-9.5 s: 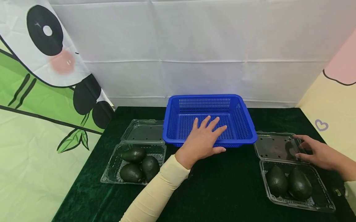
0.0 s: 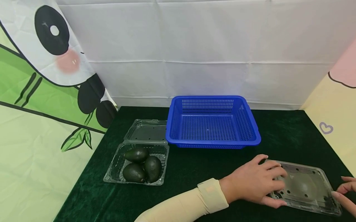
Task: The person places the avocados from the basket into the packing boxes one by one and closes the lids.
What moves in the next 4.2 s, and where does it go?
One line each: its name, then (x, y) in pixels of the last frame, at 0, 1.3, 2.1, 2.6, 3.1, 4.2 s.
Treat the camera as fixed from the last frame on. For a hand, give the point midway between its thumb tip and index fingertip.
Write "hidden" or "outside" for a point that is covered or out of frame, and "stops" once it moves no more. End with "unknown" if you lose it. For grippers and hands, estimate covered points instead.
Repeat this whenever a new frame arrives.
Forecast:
left hand: (275, 195) (232, 144) (220, 138) (201, 129) (170, 123) (129, 127)
right hand: (327, 185) (265, 147) (242, 143) (228, 136) (217, 134) (210, 135)

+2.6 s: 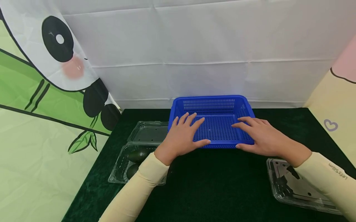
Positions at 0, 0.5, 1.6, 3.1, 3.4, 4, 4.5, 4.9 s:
left hand: (201, 129) (171, 124) (132, 129) (127, 137) (124, 137) (121, 131) (119, 129) (116, 134)
right hand: (228, 135) (217, 134) (210, 135) (214, 137) stops

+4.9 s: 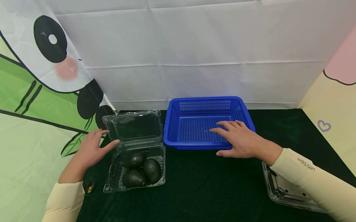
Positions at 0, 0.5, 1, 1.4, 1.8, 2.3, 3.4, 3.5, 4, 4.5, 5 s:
clear plastic clamshell box with three avocados: (135, 155) (134, 160) (136, 167) stops
left hand: (109, 136) (103, 147) (99, 152) (101, 153) (104, 159) (106, 164) (103, 172) (103, 173) (104, 176) (104, 176) (105, 180)

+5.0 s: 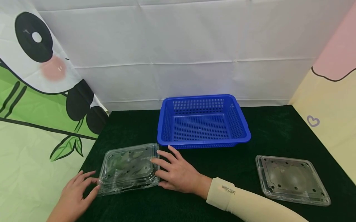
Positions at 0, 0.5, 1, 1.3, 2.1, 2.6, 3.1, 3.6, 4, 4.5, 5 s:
left hand: (98, 183) (98, 187) (96, 189) (96, 190) (96, 192) (97, 190) stops

